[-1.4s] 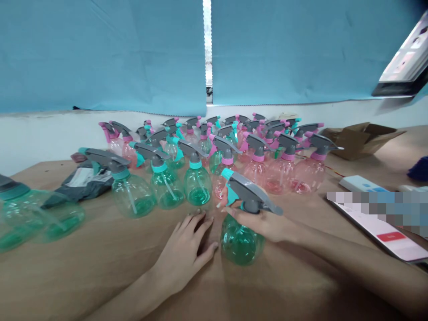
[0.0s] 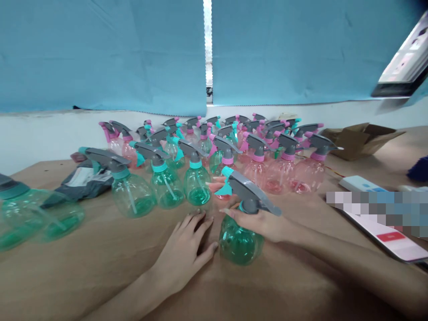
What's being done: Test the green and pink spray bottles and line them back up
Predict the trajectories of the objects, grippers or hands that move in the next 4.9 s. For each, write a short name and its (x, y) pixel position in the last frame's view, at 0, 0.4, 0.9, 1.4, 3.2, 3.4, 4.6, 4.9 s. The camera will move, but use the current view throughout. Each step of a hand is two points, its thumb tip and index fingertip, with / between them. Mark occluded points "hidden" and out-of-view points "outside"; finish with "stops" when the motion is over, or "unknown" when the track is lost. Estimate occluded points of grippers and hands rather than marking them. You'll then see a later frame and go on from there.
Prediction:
green spray bottle with grey head: (242, 226) (242, 226) (243, 226) (243, 226) hidden (159, 245) (85, 209) (87, 204)
left hand: (213, 244)/(213, 220) (214, 244)/(213, 220) (214, 243)/(214, 220) (214, 244)/(214, 220) (199, 271)/(195, 227) (157, 287)/(146, 240) (90, 220)/(63, 206) (92, 214)/(65, 200)

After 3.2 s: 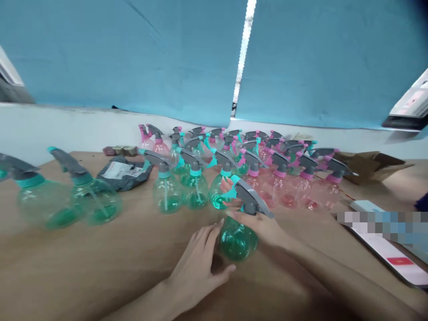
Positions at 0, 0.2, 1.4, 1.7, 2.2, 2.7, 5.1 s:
green spray bottle with grey head: hidden (201, 236) (131, 197) (132, 193) (133, 190) stops
green spray bottle with grey head: (167, 186) (167, 186) (165, 191) (165, 191) (165, 196) (188, 232) (274, 222)
left hand: (228, 265)/(226, 226) (196, 273)/(189, 231) (137, 208)/(116, 192) (138, 202)/(117, 188) (131, 217)/(112, 194) (195, 261)/(179, 220) (252, 247)/(252, 227)

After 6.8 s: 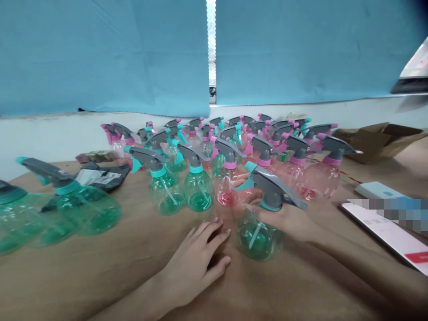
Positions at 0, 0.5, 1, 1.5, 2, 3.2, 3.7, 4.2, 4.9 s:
right hand: (251, 206)/(248, 201) (253, 209)/(248, 199) (254, 209)/(249, 209) (249, 205)/(254, 207) (249, 205)/(256, 209) (250, 205)/(256, 209) (253, 207)/(248, 205) stops

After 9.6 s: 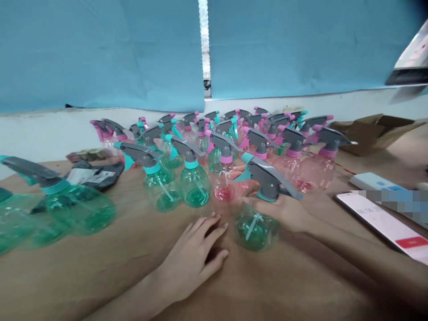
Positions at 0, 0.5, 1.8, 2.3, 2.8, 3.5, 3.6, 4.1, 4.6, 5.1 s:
green spray bottle with grey head: (259, 216) (259, 216) (260, 218) (260, 217) (260, 217) (260, 217) (260, 217) (260, 218) (261, 218) (226, 226)
right hand: (247, 199)/(246, 205) (247, 199)/(248, 204) (243, 198)/(236, 196) (239, 198)/(235, 191) (238, 199)/(241, 201) unknown

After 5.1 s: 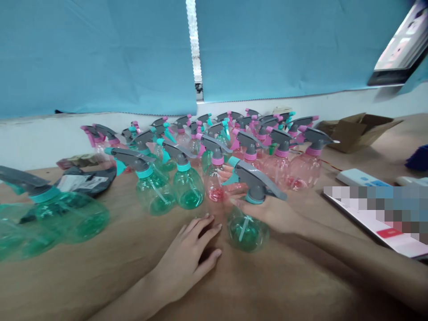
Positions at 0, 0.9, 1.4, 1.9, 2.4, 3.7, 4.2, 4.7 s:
green spray bottle with grey head: (217, 227) (156, 245) (106, 226) (114, 208) (114, 200) stops
green spray bottle with grey head: (152, 185) (152, 185) (152, 185) (153, 194) (153, 197) (253, 225) (251, 221) (248, 217)
left hand: (217, 250)/(223, 227) (159, 272)/(140, 237) (105, 248)/(84, 227) (114, 225)/(94, 206) (114, 223)/(90, 195) (262, 281)/(239, 219) (225, 258)/(218, 214) (223, 253)/(219, 219)

